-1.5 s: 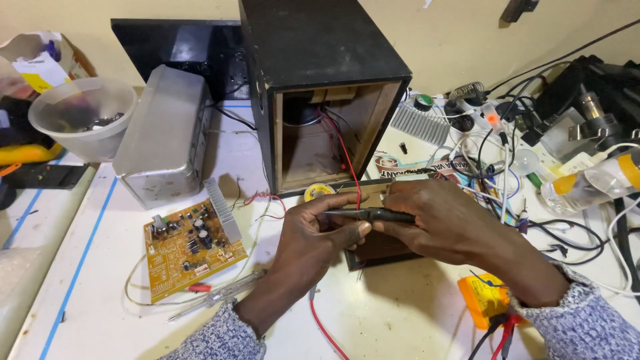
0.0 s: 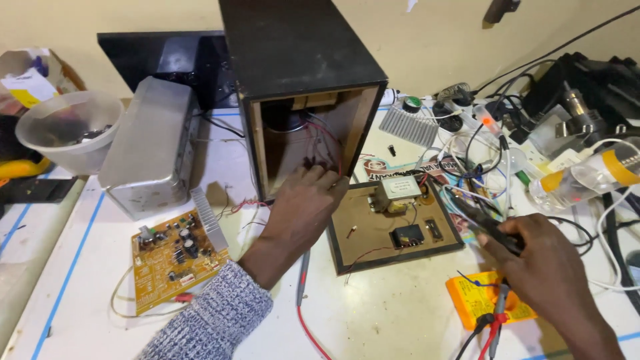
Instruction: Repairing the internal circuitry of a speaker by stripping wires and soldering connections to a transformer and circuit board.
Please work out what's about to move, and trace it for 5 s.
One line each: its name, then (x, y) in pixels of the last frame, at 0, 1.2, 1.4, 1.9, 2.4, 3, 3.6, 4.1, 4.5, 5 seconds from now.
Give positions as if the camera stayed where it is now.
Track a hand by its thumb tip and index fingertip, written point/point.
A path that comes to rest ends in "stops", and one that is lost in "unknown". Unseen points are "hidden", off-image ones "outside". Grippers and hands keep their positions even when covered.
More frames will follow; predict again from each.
orange-handled soldering iron: (487, 120) (487, 120) (487, 120) (487, 120) (487, 120) (489, 118) (490, 117) (457, 142) (411, 171) (412, 174)
red speaker wire: (333, 155) (310, 147) (313, 147) (311, 142) (310, 132) (318, 153) (312, 153) (311, 144) stops
left hand: (327, 197)/(341, 185) (327, 184)/(335, 176) (333, 184)/(341, 172) (330, 177)/(333, 182) (315, 166)/(317, 167) (332, 163)/(333, 164) (333, 180)/(332, 179) (319, 170)/(323, 173) (315, 166)/(319, 172) (314, 164)/(317, 170)
right hand: (482, 238)/(502, 234) (325, 175)/(363, 160) (331, 172)/(367, 161) (334, 180)/(372, 168) (331, 194)/(367, 177) (431, 125)/(444, 116) (497, 129)/(494, 113) (465, 140)/(461, 178) (405, 179)/(407, 168) (402, 181)/(407, 171)

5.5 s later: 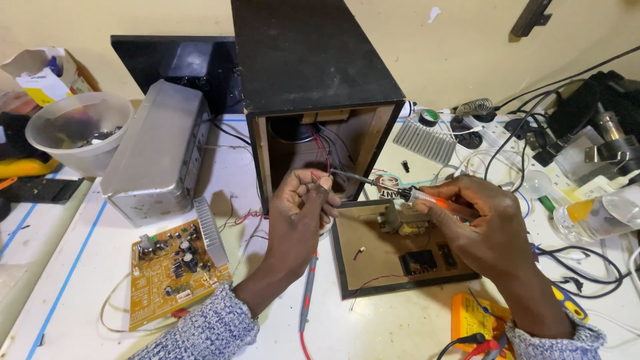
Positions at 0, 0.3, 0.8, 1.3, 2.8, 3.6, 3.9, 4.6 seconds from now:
orange-handled soldering iron: (431, 200) (431, 195) (428, 201) (427, 201) (409, 193) (460, 181) (449, 199) (438, 201)
red speaker wire: (326, 154) (324, 152) (323, 153) (324, 152) (338, 162) (336, 155) (331, 158) (328, 156)
left hand: (325, 180)/(330, 185) (325, 176)/(327, 182) (326, 176)/(328, 184) (327, 177)/(329, 186) (368, 207)/(374, 198) (353, 191)/(355, 177) (341, 188)/(341, 188) (343, 186)/(343, 188)
right hand: (419, 205)/(425, 195) (423, 201)/(430, 191) (418, 205)/(425, 195) (418, 206)/(423, 197) (383, 207)/(396, 202) (452, 181)/(442, 189) (433, 206)/(436, 198) (423, 207)/(428, 203)

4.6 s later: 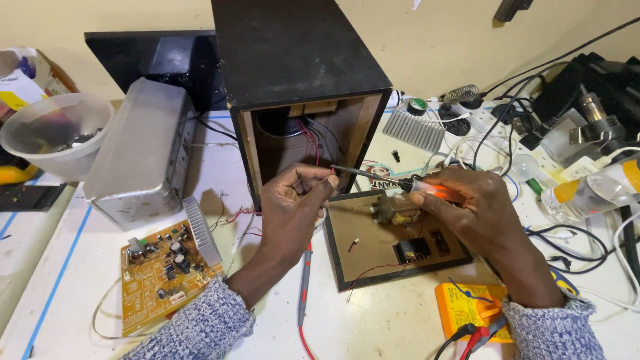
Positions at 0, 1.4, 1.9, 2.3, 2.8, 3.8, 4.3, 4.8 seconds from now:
orange-handled soldering iron: (428, 189) (427, 188) (427, 190) (425, 190) (443, 168) (423, 182) (515, 149) (499, 145)
red speaker wire: (317, 149) (316, 147) (316, 147) (316, 147) (316, 149) (333, 152) (325, 148) (328, 163)
left hand: (333, 178)/(333, 180) (334, 174)/(331, 173) (334, 175)/(332, 177) (335, 176)/(331, 176) (340, 180)/(340, 176) (372, 201)/(373, 198) (362, 199)/(365, 194) (390, 277)/(422, 260)
right hand: (414, 195)/(419, 191) (411, 191)/(419, 192) (410, 193)/(422, 198) (410, 196)/(419, 196) (428, 172)/(432, 182) (382, 201)/(381, 188) (478, 149)/(477, 147) (494, 145)/(479, 150)

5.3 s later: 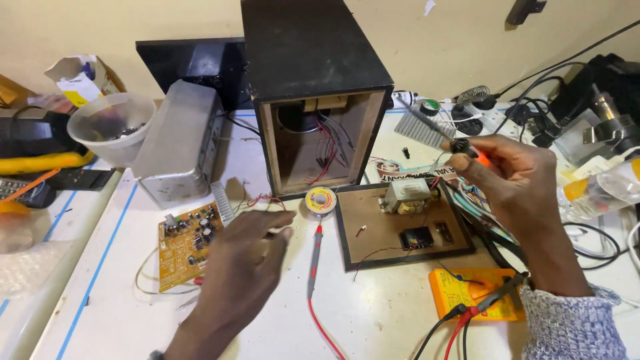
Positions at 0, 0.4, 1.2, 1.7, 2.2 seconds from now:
orange-handled soldering iron: (477, 155) (423, 166) (400, 197) (415, 176) (421, 168)
small solder wire spool: (320, 201) (320, 201) (340, 239) (346, 211) (351, 185)
red speaker wire: (330, 153) (330, 153) (330, 153) (339, 152) (352, 135)
left hand: (287, 229)/(282, 258) (326, 213)/(326, 181) (359, 228)/(356, 237) (327, 185)/(325, 194) (375, 155)/(379, 152)
right hand: (456, 159)/(461, 144) (395, 172)/(401, 166) (371, 206)/(372, 200) (387, 187)/(388, 180) (386, 163)/(385, 180)

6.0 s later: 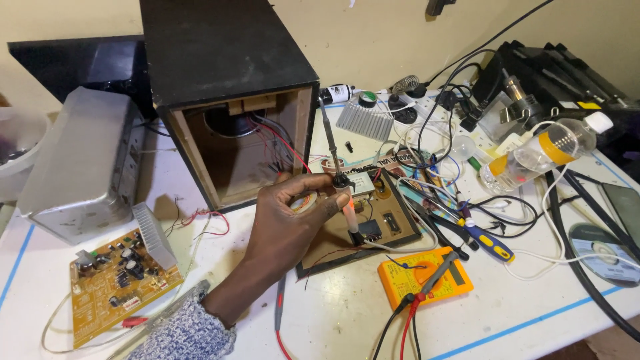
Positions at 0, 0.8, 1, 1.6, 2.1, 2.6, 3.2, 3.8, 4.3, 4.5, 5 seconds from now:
orange-handled soldering iron: (346, 202) (363, 155) (387, 149) (373, 175) (374, 174) (372, 180) (371, 184) (386, 174) (372, 190) (373, 183) (409, 159)
small solder wire spool: (303, 203) (298, 195) (303, 209) (292, 199) (283, 201) (288, 223) (290, 209) (290, 221) (293, 218) (292, 218) (292, 223)
left hand: (349, 199)/(339, 180) (331, 197)/(333, 151) (341, 216)/(333, 139) (326, 191)/(331, 173) (312, 198)/(320, 176) (297, 196)/(307, 203) (322, 195)/(320, 197) (324, 203)/(322, 204) (326, 201)/(324, 204) (324, 200)/(323, 204) (320, 205)/(317, 207)

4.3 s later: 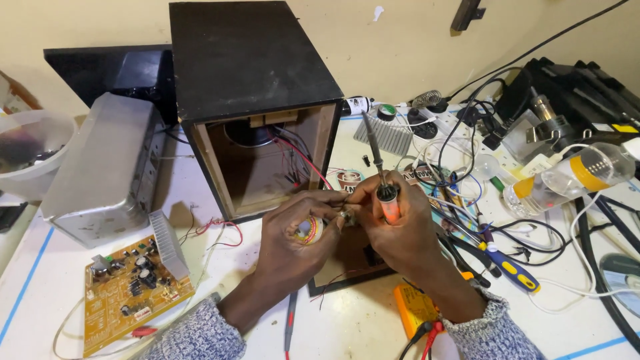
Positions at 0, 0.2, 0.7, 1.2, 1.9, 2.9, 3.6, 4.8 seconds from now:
orange-handled soldering iron: (390, 205) (392, 197) (431, 175) (475, 157) (441, 200) (432, 213) stops
small solder wire spool: (308, 230) (307, 230) (307, 235) (304, 238) (299, 241) stops
red speaker wire: (312, 166) (310, 165) (303, 166) (303, 171) (297, 172) (299, 175) stops
left hand: (343, 214)/(341, 217) (341, 214)/(340, 218) (336, 218)/(333, 220) (333, 224)/(332, 225) (329, 230)/(328, 228) stops
right hand: (353, 203)/(370, 209) (356, 201)/(370, 203) (401, 173)/(417, 180) (470, 166)/(468, 147) (429, 207)/(433, 193) (426, 198)/(428, 214) stops

